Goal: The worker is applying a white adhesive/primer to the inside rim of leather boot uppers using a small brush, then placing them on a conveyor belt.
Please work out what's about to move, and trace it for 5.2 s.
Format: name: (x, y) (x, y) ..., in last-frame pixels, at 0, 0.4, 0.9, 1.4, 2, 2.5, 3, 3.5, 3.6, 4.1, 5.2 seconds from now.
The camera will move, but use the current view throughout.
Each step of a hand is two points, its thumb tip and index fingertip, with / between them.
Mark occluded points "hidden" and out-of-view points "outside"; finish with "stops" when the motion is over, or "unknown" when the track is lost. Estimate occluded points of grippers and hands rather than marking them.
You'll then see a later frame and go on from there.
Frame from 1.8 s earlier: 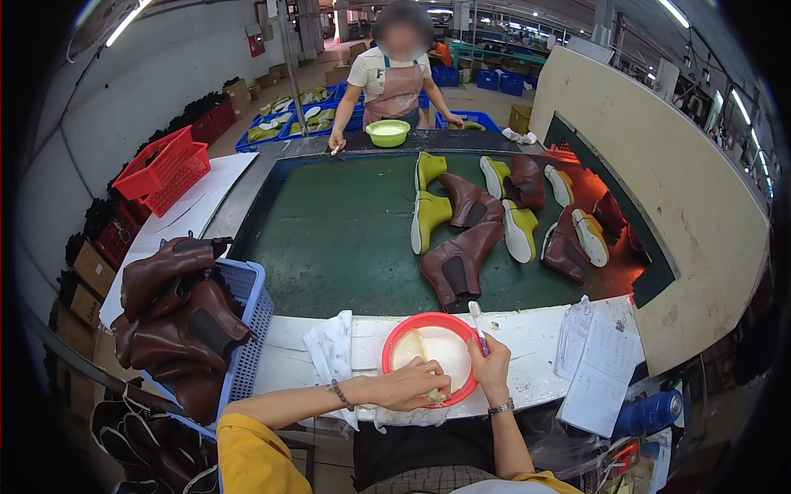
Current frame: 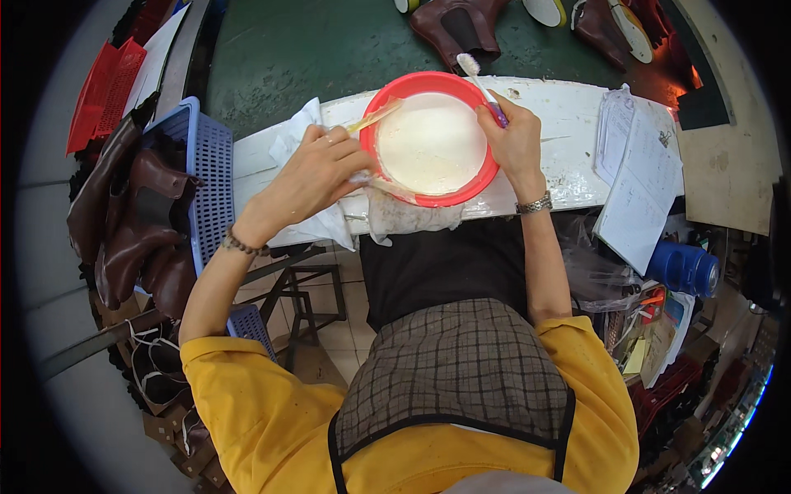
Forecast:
purple and white toothbrush: (486, 94) (482, 92) (478, 91) (479, 93) (449, 68) (453, 64) (495, 86) (508, 111) stops
clump of dried glue: (366, 178) (416, 197) (390, 192) hidden hidden (362, 156) (365, 166) (365, 174) (366, 171) (357, 174) (366, 165)
left hand: (361, 190)/(373, 172) (410, 215)/(426, 192) (387, 204)/(391, 188) (392, 137)/(391, 106) (386, 112)/(385, 110) (360, 163)/(356, 155) (375, 168)/(360, 154) (391, 183)/(365, 152) (390, 179)/(366, 151) (370, 170)/(370, 147) (393, 177)/(367, 144)
right hand: (482, 107)/(484, 90) (480, 105)/(482, 90) (476, 105)/(482, 87) (474, 106)/(483, 90) (445, 88)/(455, 83) (448, 83)/(456, 78) (500, 84)/(492, 89) (381, 114)/(395, 110) (383, 112)/(394, 108) (370, 166)/(371, 158) (393, 151)/(401, 147)

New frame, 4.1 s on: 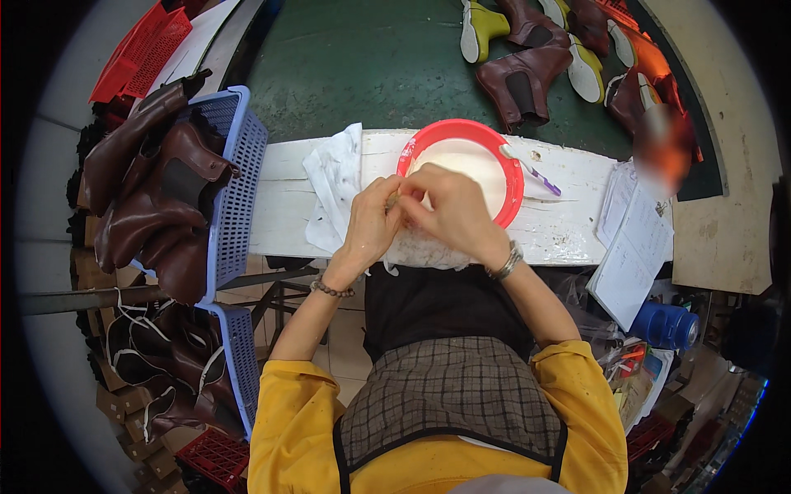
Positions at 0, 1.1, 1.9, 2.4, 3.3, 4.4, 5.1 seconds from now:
clump of dried glue: (397, 201) (404, 195) (407, 194) (413, 193) (406, 212) (411, 209) (397, 203)
left hand: (407, 200)/(412, 180) (427, 211)/(410, 176) (423, 203)/(416, 190) (415, 205)/(417, 189) (409, 217)/(405, 202) (412, 216)/(411, 198) (418, 219)/(397, 180)
right hand: (413, 197)/(415, 189) (432, 188)/(439, 185) (425, 181)/(426, 177) (439, 174)/(440, 160) (423, 187)/(421, 175) (425, 196)/(423, 185) (433, 196)/(426, 184)

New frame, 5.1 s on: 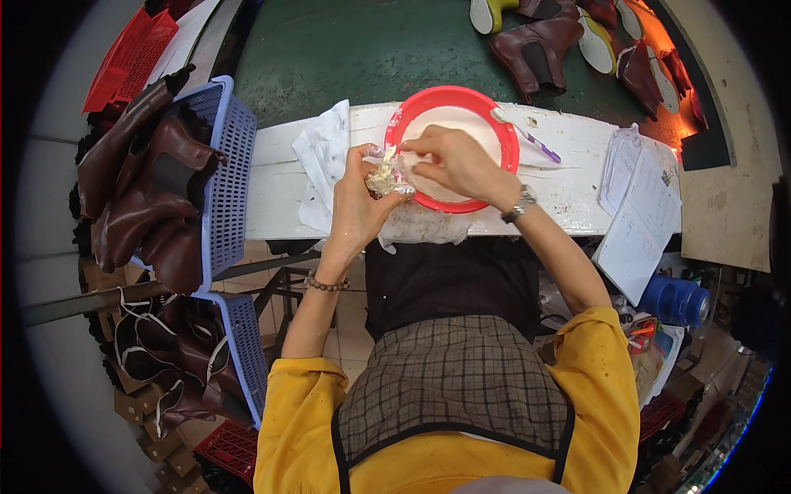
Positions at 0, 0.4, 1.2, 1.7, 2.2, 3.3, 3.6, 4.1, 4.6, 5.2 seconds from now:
clump of dried glue: (383, 178) (385, 176) (403, 157) (395, 163) (406, 157) (362, 103) (385, 80) (489, 87) (614, 310) (572, 321)
clear plastic bag: (614, 315) (614, 315) (614, 315) (614, 315) (614, 315) (614, 315) (614, 315) (614, 315) (589, 326) (594, 318)
left hand: (406, 193)/(381, 154) (409, 192)/(387, 151) (402, 163)/(395, 160) (407, 158)/(408, 165) (416, 186)/(401, 155) (381, 111)/(379, 124) (379, 78)/(392, 88) (458, 96)/(487, 83) (606, 305)/(610, 315) (570, 330)/(570, 327)
right hand: (420, 168)/(411, 156) (412, 168)/(418, 159) (423, 179)/(431, 162) (409, 178)/(414, 172) (420, 172)/(423, 170) (430, 203)/(443, 198) (443, 197)/(452, 178) (600, 292)/(608, 293) (546, 343)/(550, 346) (536, 343)/(545, 341)

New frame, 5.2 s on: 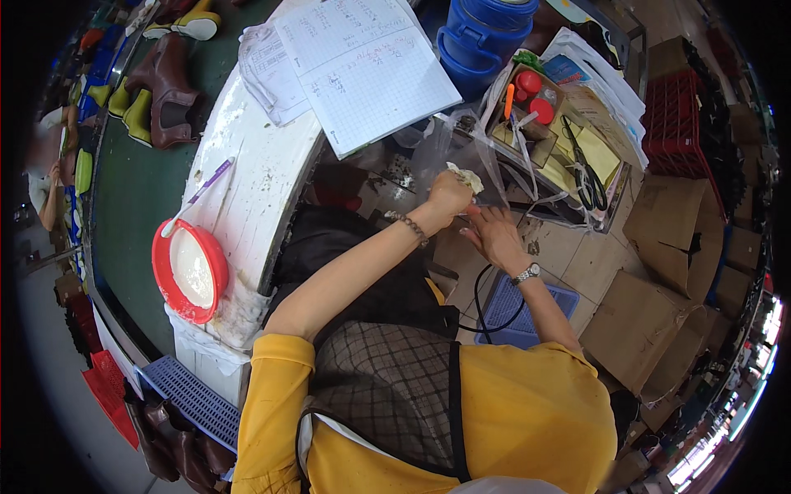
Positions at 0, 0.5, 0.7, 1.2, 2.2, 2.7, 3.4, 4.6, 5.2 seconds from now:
clump of dried glue: (465, 179) (445, 162) (442, 160) hidden hidden hidden hidden hidden hidden
white cloth rag: (204, 346) (204, 346) (204, 346) (204, 346) (204, 346) (172, 374) (169, 363) (170, 355) (167, 383)
clear plastic bag: (457, 163) (466, 172) (466, 168) (450, 152) (275, 274) stops
left hand: (472, 188)/(473, 183) (448, 172)/(443, 159) (444, 166)/(443, 157) (443, 157)/(453, 167) (168, 343)/(162, 334) (182, 389)/(172, 364) (207, 355)/(193, 364) (152, 357)/(134, 357) (164, 389)/(162, 369)
right hand: (465, 231)/(473, 217) (462, 230)/(477, 222) (457, 217)/(466, 210) (450, 173)/(458, 175) (428, 154)/(441, 143) (197, 382)/(163, 367) (165, 393)/(152, 378) (151, 351)/(162, 352) (195, 384)/(177, 391)

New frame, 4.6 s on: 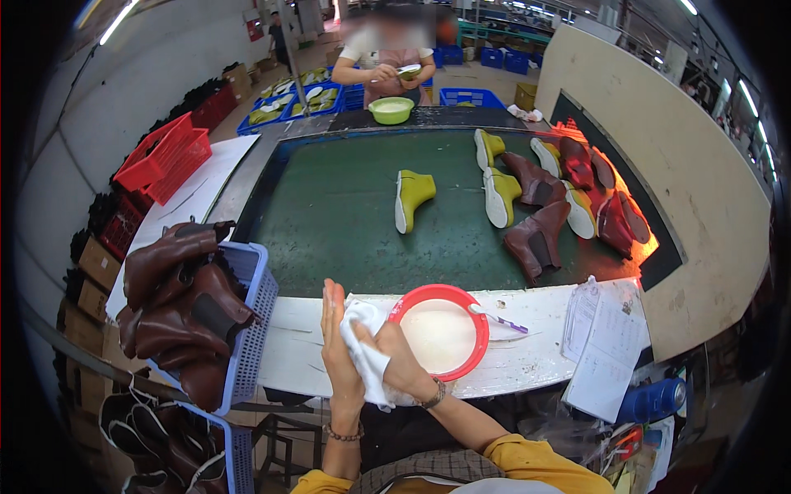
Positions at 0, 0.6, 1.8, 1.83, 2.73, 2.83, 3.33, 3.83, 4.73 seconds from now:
white cloth rag: (366, 346) (282, 316) (328, 322) (337, 318) (393, 294) (393, 302) (381, 348) (334, 376) (316, 389)
left hand: (362, 327)/(338, 291) (277, 314)/(294, 304) (318, 339)/(334, 334) (319, 343)/(335, 347) (335, 374)/(324, 346) (366, 379)/(356, 352) (414, 369)/(399, 343) (335, 363)/(330, 342) (334, 362)/(329, 367)
right hand: (357, 318)/(350, 325) (347, 383)/(329, 364) (329, 310)/(333, 306) (334, 308)/(339, 306) (397, 272)/(405, 264) (397, 283)/(405, 277) (384, 345)/(389, 336) (328, 362)/(333, 351) (312, 353)/(314, 339)

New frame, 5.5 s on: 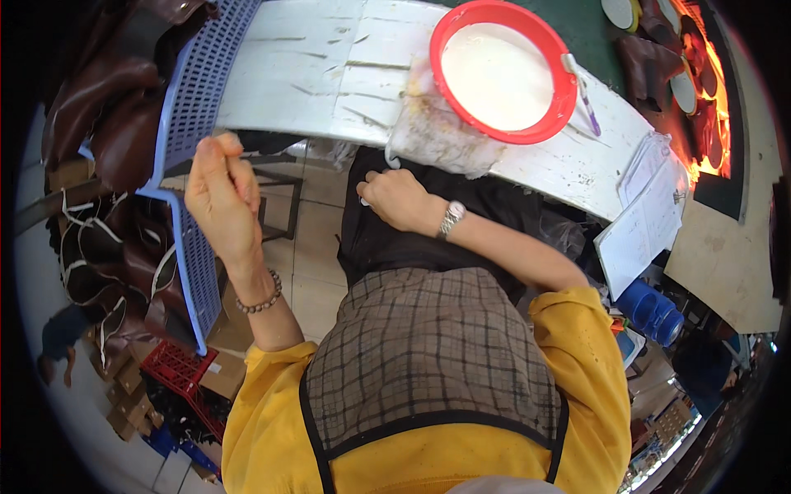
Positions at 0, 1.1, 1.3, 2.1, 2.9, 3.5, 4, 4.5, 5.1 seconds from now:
white cloth rag: (363, 200) (364, 16) outside stops
left hand: (205, 145)/(240, 141) (354, 42)/(343, 11) (353, 20)/outside outside unknown
right hand: (367, 203)/(369, 199) (412, 84)/(414, 64) (478, 48)/(484, 64) outside (362, 33)/outside outside outside outside outside

